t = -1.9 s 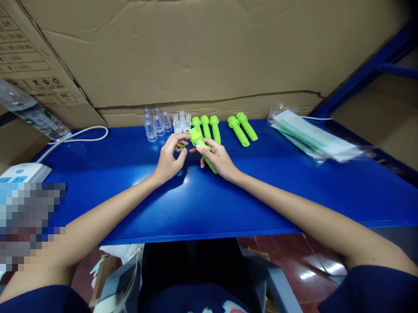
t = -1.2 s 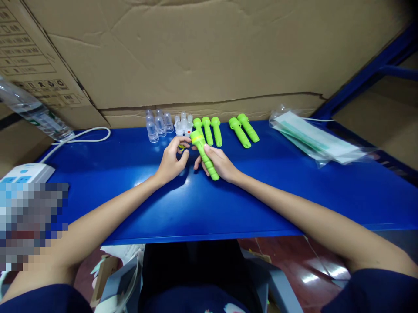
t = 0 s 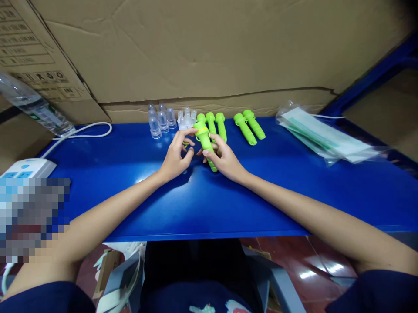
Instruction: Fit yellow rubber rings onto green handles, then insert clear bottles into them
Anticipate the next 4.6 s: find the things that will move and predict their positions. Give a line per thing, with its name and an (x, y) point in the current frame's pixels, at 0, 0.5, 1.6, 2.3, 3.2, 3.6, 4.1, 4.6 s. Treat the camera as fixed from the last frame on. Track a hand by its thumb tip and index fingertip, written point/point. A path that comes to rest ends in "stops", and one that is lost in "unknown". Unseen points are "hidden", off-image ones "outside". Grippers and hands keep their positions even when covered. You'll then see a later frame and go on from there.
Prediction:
yellow rubber ring: (202, 131) (201, 129) (200, 128) (199, 128) (195, 133) (192, 135) (190, 135) (195, 130)
left hand: (193, 150)/(199, 132) (193, 151)/(199, 131) (195, 151)/(198, 128) (196, 152)/(194, 133) (191, 139)/(190, 138) (190, 138)/(187, 140) (188, 136)/(185, 141) (189, 137)/(186, 133)
right hand: (200, 151)/(201, 138) (201, 149)/(199, 130) (206, 148)/(208, 134) (206, 149)/(209, 137) (205, 151)/(205, 140) (203, 153)/(201, 142) (200, 155)/(200, 142) (206, 145)/(202, 154)

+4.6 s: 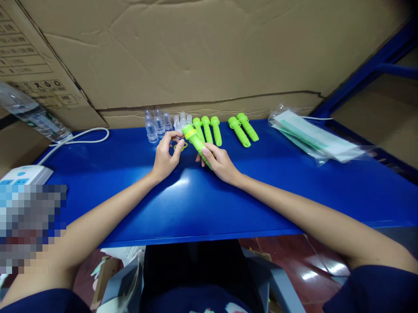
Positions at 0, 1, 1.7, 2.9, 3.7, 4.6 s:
green plastic handle: (199, 146) (197, 147) (195, 148) (185, 145) (191, 147) (187, 146)
yellow rubber ring: (190, 134) (192, 135) (188, 137) (171, 134) (178, 136) (176, 135)
left hand: (185, 141)/(182, 138) (188, 149)/(193, 135) (189, 154)/(202, 139) (184, 146)/(179, 130) (182, 144)/(182, 123) (180, 142)/(184, 131)
right hand: (201, 148)/(197, 157) (194, 157)/(194, 151) (192, 161)/(196, 151) (193, 163)/(191, 143) (205, 164)/(193, 147) (195, 165)/(191, 148)

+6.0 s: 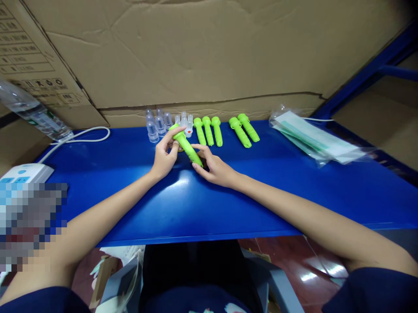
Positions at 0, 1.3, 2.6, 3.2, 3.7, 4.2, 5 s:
green plastic handle: (187, 147) (235, 122) (227, 129) stops
green plastic handle: (240, 132) hidden (241, 128) (239, 122) (202, 149) (197, 155) (199, 149)
yellow rubber ring: (178, 135) (228, 117) (226, 120) stops
yellow rubber ring: hidden (178, 147) (178, 147) (183, 139) (176, 141) (180, 144) (186, 136)
left hand: (181, 140)/(186, 129) (178, 151)/(186, 144) (178, 150)/(183, 148) (182, 144)/(180, 136) (179, 141)/(176, 134) (181, 143)/(180, 138) (190, 146)/(189, 131)
right hand: (193, 166)/(190, 147) (234, 127)/(236, 122) (242, 132)/(245, 127) (236, 130)/(242, 119) (204, 158)/(198, 146) (202, 164)/(195, 152) (203, 159)/(197, 146)

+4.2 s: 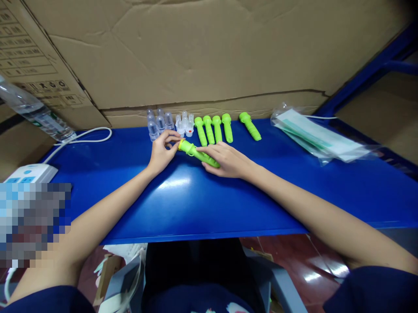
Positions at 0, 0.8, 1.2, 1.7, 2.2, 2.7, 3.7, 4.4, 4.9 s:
green plastic handle: (198, 154) (200, 148) (200, 148) (202, 150) (203, 151) (209, 159) (212, 157) stops
yellow rubber ring: (181, 143) (187, 136) (187, 136) (189, 138) (192, 139) (199, 142) (204, 139) (205, 137) (206, 136)
left hand: (182, 143)/(181, 138) (191, 145)/(189, 130) (191, 146)/(190, 131) (195, 153)/(192, 134) (197, 154)/(198, 134) (200, 155)/(202, 136) (203, 169)/(202, 132) stops
right hand: (203, 163)/(196, 151) (204, 159)/(198, 145) (204, 160)/(198, 146) (204, 161)/(197, 148) (204, 160)/(198, 147) (202, 159)/(197, 133) (202, 157)/(205, 139) (202, 156)/(205, 131) (201, 155)/(209, 137)

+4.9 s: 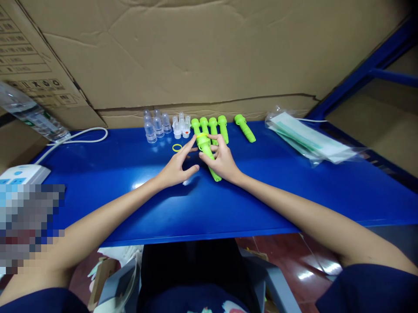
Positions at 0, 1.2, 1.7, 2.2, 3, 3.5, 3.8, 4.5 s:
left hand: (198, 168)/(199, 133) (199, 170)/(200, 135) (200, 170)/(199, 140) (203, 177)/(206, 153) (197, 163)/(193, 142) stops

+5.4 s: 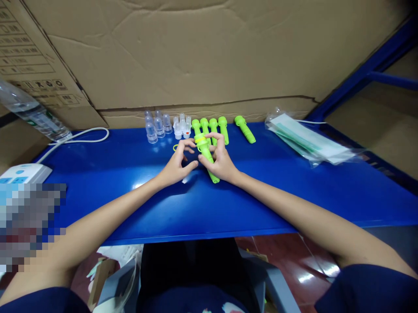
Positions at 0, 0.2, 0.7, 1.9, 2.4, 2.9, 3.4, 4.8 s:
green plastic handle: (207, 157) (207, 157) (208, 157) (199, 164) stops
yellow rubber ring: (201, 139) (201, 139) (200, 139) (196, 143) (195, 145) stops
left hand: (198, 164)/(196, 148) (196, 162)/(194, 142) (198, 165)/(196, 146) (194, 148)/(191, 146) (193, 150)/(191, 144) stops
right hand: (197, 157)/(205, 139) (196, 158)/(206, 140) (197, 157)/(207, 143) (191, 157)/(195, 145) (191, 160)/(194, 147) (190, 160)/(194, 147) (191, 160)/(194, 148) (192, 161)/(198, 147)

